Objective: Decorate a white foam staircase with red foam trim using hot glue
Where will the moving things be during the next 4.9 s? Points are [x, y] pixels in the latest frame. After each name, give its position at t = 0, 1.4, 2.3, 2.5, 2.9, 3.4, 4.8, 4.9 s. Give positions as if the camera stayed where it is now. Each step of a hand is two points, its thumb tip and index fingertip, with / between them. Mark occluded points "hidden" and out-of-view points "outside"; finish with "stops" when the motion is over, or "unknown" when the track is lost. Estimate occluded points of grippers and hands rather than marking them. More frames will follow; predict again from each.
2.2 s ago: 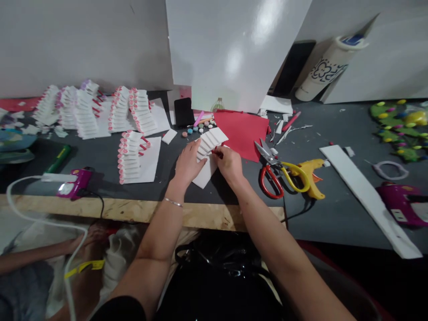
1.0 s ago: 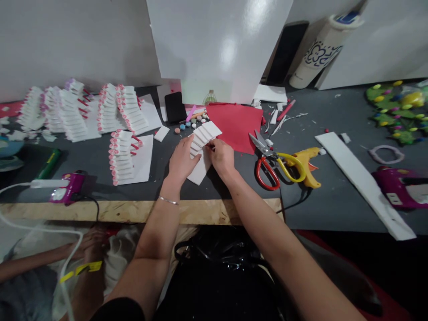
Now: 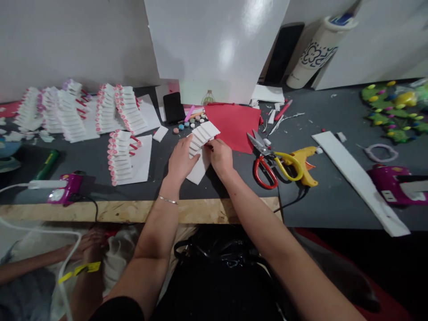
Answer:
left hand: [197, 155]/[193, 135] [197, 155]/[193, 135] [198, 153]/[195, 134] [198, 153]/[195, 134] [198, 153]/[195, 134] [198, 153]/[195, 134] [205, 147]/[203, 130] [205, 147]/[202, 130]

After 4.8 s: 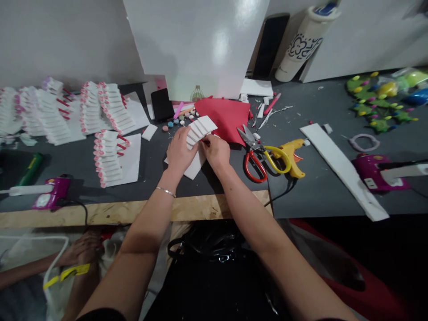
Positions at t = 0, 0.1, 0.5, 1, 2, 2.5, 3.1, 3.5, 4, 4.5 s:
small red foam strip: [205, 141] [205, 140] [204, 141] [205, 141] [212, 140] [212, 142] [212, 141] [211, 141] [229, 139] [220, 141]
left hand: [195, 145]/[192, 128] [194, 144]/[191, 127] [195, 143]/[193, 127] [196, 144]/[193, 128] [201, 141]/[201, 122] [203, 142]/[203, 126] [203, 142]/[204, 125] [202, 142]/[203, 125] [196, 141]/[191, 120] [194, 141]/[189, 120]
right hand: [202, 142]/[201, 142] [201, 142]/[200, 142] [201, 141]/[200, 142] [202, 141]/[200, 141] [208, 140]/[206, 141] [208, 141]/[207, 142] [209, 141]/[206, 142] [208, 142]/[207, 141] [225, 143]/[223, 144] [216, 141]/[214, 140]

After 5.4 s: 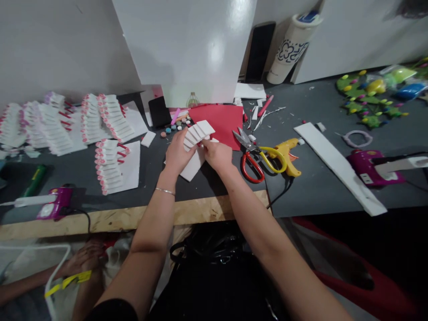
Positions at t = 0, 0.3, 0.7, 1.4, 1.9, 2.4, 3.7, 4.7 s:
white foam staircase: [192, 144] [193, 142] [191, 134] [190, 141] [193, 142] [193, 142] [186, 143] [186, 145]
small red foam strip: [203, 144] [211, 143] [211, 144] [203, 145] [202, 144] [203, 144] [213, 154] [204, 143]
left hand: [193, 147]/[189, 128] [196, 145]/[190, 125] [195, 142]/[188, 119] [194, 145]/[186, 127] [195, 147]/[188, 129] [194, 148]/[189, 129] [188, 147]/[182, 127] [179, 141]/[180, 133]
right hand: [204, 148]/[202, 145] [213, 145]/[209, 142] [214, 139]/[212, 132] [204, 145]/[200, 143] [199, 144]/[200, 145] [200, 146]/[199, 145] [214, 157]/[209, 153] [205, 148]/[202, 146]

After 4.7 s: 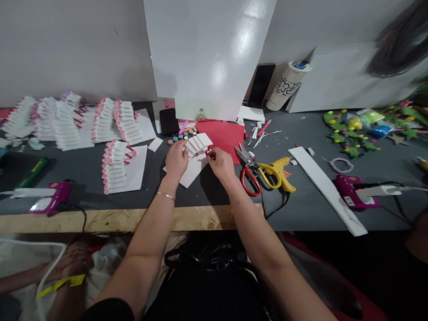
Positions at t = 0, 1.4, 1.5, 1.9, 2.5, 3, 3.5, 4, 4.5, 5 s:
left hand: [186, 149]/[188, 142] [196, 155]/[195, 142] [196, 155]/[195, 141] [194, 156]/[195, 142] [194, 156]/[195, 142] [195, 156]/[196, 143] [195, 156]/[196, 143] [195, 156]/[196, 142] [195, 156]/[196, 143] [194, 148]/[196, 136]
right hand: [209, 158]/[207, 157] [206, 155]/[206, 153] [206, 157]/[206, 153] [199, 157]/[199, 156] [203, 163]/[203, 164] [205, 157]/[204, 153] [205, 153]/[203, 155] [204, 153]/[202, 152] [204, 154]/[202, 153] [201, 146]/[202, 146]

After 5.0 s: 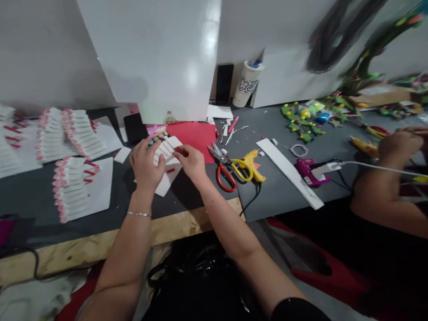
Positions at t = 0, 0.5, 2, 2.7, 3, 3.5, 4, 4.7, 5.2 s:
small red foam strip: [180, 151] [174, 152] [184, 174] [179, 173] [179, 173] [178, 172] [177, 170] [171, 165] [173, 168]
yellow hot glue gun: [251, 163] [251, 163] [239, 171] [206, 190] [206, 191] [204, 191] [210, 190] [203, 196] [199, 202]
left hand: [164, 156]/[164, 143] [169, 156]/[170, 151] [185, 176]/[189, 175] [179, 174]/[183, 172] [179, 173]/[182, 171] [179, 174]/[182, 171] [177, 172]/[181, 170] [174, 169]/[173, 168] [171, 168]/[180, 174]
right hand: [172, 152]/[173, 152] [181, 158]/[181, 152] [232, 178]/[230, 178] [201, 199]/[206, 201] [200, 201]/[204, 201] [196, 203]/[205, 202] [202, 201]/[207, 198] [199, 203]/[201, 199] [193, 210]/[198, 207]

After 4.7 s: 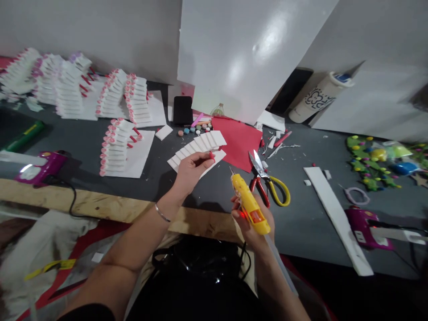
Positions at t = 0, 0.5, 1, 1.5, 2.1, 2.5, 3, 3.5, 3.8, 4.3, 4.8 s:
small red foam strip: [211, 156] [215, 160] [217, 161] [218, 161] [218, 162] [218, 162] [216, 159] [212, 165] [212, 170] [218, 174] [221, 154]
yellow hot glue gun: [249, 204] [242, 209] [243, 209] [243, 209] [244, 209] [244, 209] [245, 207] [285, 183] [291, 186] [294, 188] [294, 188]
left hand: [213, 161]/[212, 159] [216, 160]/[219, 169] [217, 163]/[222, 170] [221, 162]/[218, 167] [220, 162]/[219, 166] [220, 163]/[218, 166] [219, 161]/[215, 165] [214, 168]/[214, 166] [218, 171]/[218, 171] [215, 175]/[219, 173] [207, 157]/[204, 134]
right hand: [232, 207]/[234, 203] [223, 212]/[229, 211] [223, 209]/[231, 212] [225, 208]/[233, 213] [226, 206]/[234, 212] [225, 206]/[234, 213] [226, 209]/[234, 213] [277, 187]/[287, 182] [282, 187]/[289, 179] [223, 175]/[220, 175] [219, 157]/[216, 157]

